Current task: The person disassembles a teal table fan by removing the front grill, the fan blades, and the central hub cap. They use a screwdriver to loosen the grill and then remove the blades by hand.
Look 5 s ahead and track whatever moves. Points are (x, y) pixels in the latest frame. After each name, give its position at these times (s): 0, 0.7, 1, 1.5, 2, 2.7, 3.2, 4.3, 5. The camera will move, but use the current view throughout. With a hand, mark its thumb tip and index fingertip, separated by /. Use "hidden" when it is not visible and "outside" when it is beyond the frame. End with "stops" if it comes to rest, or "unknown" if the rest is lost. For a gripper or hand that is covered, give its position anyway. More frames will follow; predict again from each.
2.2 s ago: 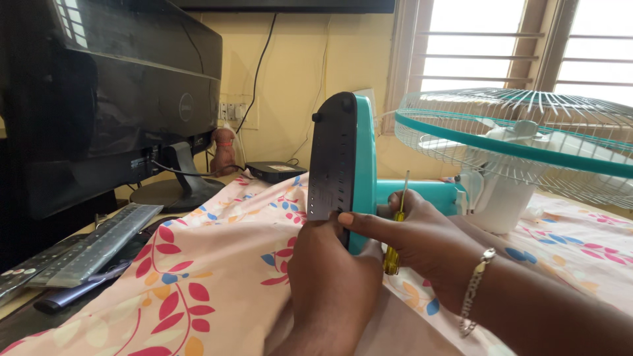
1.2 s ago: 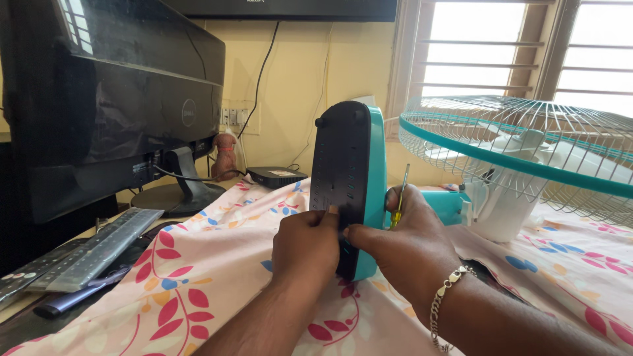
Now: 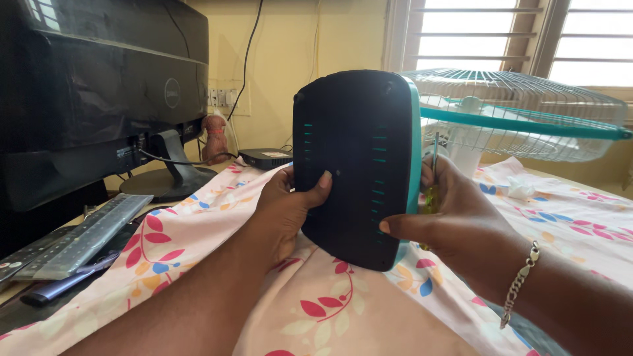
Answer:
teal table fan: (420, 148) (424, 139) (452, 143) (453, 154) (451, 152) (447, 150) (447, 131) (417, 132) (420, 134)
yellow-handled screwdriver: (432, 198) (432, 186) (395, 198) (410, 197) outside (626, 257) (573, 222) (499, 225) (530, 223)
left hand: (333, 176)/(320, 173) (336, 153)/(279, 147) (410, 153)/(297, 137) (350, 157)/(314, 140) (328, 141)/(295, 134) (354, 153)/(268, 122) (427, 137)/(409, 181) (397, 120)/(387, 165) (415, 118)/(406, 166)
right hand: (387, 228)/(396, 179) (383, 212)/(403, 173) (357, 207)/(368, 183) (376, 195)/(375, 181) (588, 211)/(591, 218) (578, 201)/(583, 216) (553, 173)/(546, 199) (491, 172)/(467, 193) (518, 224)/(508, 209)

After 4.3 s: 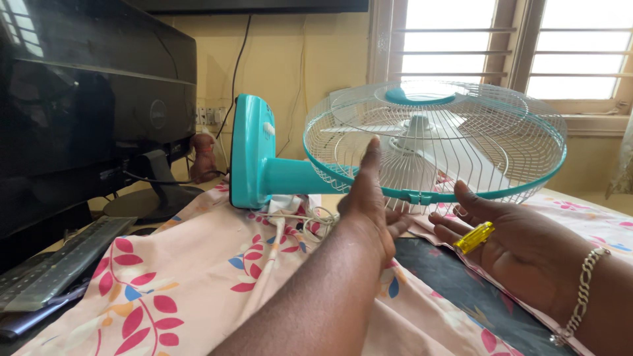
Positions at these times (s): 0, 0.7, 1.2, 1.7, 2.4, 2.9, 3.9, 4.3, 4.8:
yellow-handled screwdriver: (477, 236) (506, 233) (490, 215) (485, 204) (492, 197) (483, 204) (480, 200) (476, 205) (488, 197)
left hand: (378, 140)/(372, 181) (394, 138)/(390, 181) (392, 133)/(391, 179) (390, 130)/(389, 179) (391, 134)/(390, 181) (393, 139)/(396, 185) stops
right hand: (466, 187)/(447, 206) (494, 235)/(486, 220) (491, 235)/(488, 211) (486, 219)/(488, 195) (491, 212)/(488, 191) (490, 195)/(483, 201) (493, 202)/(487, 197) (486, 204)/(482, 216) (481, 212)/(487, 203)

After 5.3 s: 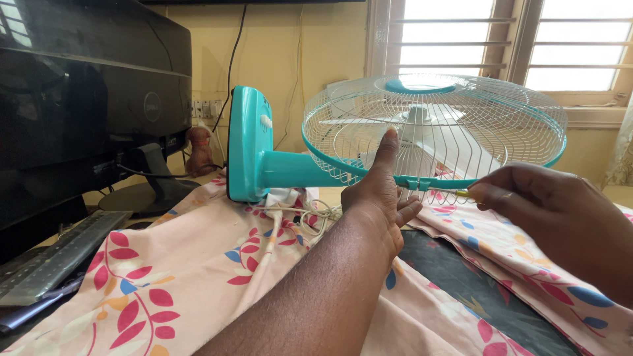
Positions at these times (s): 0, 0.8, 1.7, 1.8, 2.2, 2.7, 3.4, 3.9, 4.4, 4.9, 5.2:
yellow-handled screwdriver: (473, 195) (487, 195) (490, 196) (488, 198) (492, 198) (496, 197) (493, 197) (494, 198) (490, 193) (497, 189) (502, 184)
left hand: (392, 130)/(391, 178) (393, 130)/(388, 178) (392, 130)/(393, 179) (393, 129)/(393, 178) (394, 130)/(390, 177) (395, 132)/(394, 179) (382, 159)/(394, 189) (407, 180)/(406, 197) (410, 187)/(405, 191) (410, 188)/(404, 195) (409, 188)/(402, 197)
right hand: (486, 194)/(483, 199) (475, 211)/(488, 198) (490, 207)/(489, 196) (486, 212)/(491, 193) (485, 213)/(504, 205) (499, 214)/(505, 199) (482, 211)/(504, 198) (485, 214)/(502, 200) (499, 186)/(493, 183) (491, 195)/(491, 186) (491, 199)/(492, 187)

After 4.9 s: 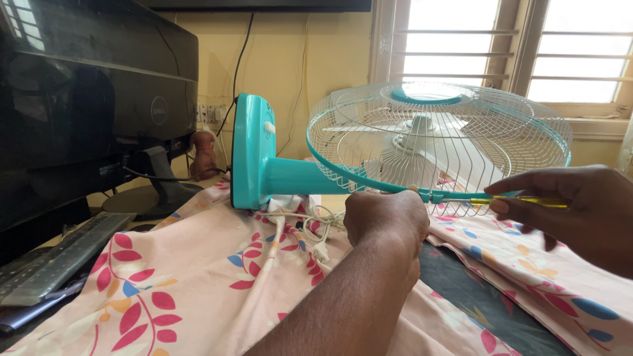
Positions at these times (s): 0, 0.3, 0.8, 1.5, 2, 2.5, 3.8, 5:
yellow-handled screwdriver: (502, 201) (508, 196) (507, 210) (511, 211) (513, 212) (518, 210) (510, 210) (511, 205)
left hand: (416, 198)/(411, 205) (415, 198)/(408, 207) (414, 197)/(420, 204) (437, 185)/(433, 200) (423, 186)/(433, 206) (441, 184)/(442, 202) stops
right hand: (497, 207)/(497, 197) (497, 211)/(498, 199) (493, 221)/(502, 203) (496, 219)/(508, 210) (499, 221)/(508, 209) (503, 219)/(512, 210) (504, 196)/(503, 215) (514, 221)/(520, 202)

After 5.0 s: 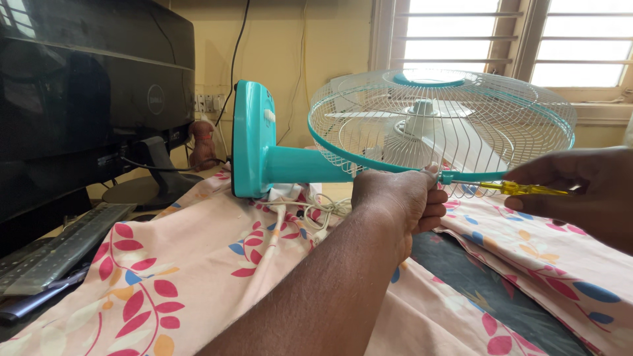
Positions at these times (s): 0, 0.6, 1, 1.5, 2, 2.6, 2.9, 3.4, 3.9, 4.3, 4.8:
left hand: (437, 167)/(439, 186) (426, 165)/(437, 187) (412, 164)/(435, 187) (405, 163)/(438, 184) (416, 167)/(441, 184) (420, 170)/(437, 181) (425, 168)/(440, 180) (425, 172)/(440, 183) (427, 173)/(441, 184) (434, 162)/(439, 183) (434, 172)/(439, 183)
right hand: (514, 204)/(520, 185) (528, 198)/(524, 185) (521, 196)/(535, 185) (529, 181)/(526, 175) (515, 202)/(529, 185) (519, 196)/(531, 177) (513, 206)/(524, 197) (524, 180)/(518, 180) (503, 201)/(512, 185) (518, 195)/(516, 174) (507, 204)/(527, 181)

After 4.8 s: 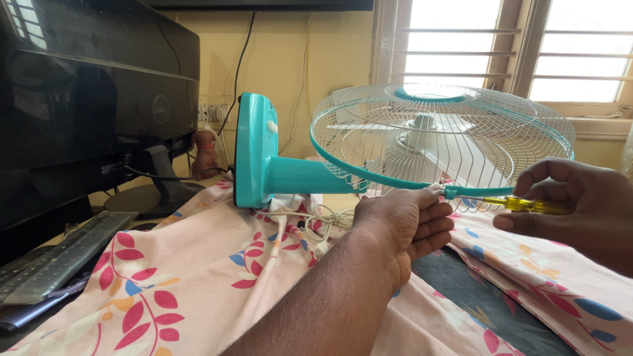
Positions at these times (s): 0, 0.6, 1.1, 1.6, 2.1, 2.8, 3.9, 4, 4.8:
yellow-handled screwdriver: (515, 204) (514, 207) (506, 207) (509, 213) (510, 208) (515, 213) (514, 219) (508, 218) (507, 212)
left hand: (435, 189)/(441, 200) (433, 189)/(440, 200) (432, 193)/(438, 205) (431, 184)/(435, 207) (434, 192)/(436, 207) (435, 193)/(439, 207) (431, 193)/(436, 213) (421, 190)/(435, 213) (423, 189)/(434, 207)
right hand: (509, 221)/(529, 198) (507, 221)/(518, 201) (516, 200)/(511, 196) (503, 226)/(508, 204) (532, 199)/(517, 198) (516, 228)/(530, 214) (505, 227)/(506, 215) (519, 212)/(517, 222) (504, 228)/(511, 214)

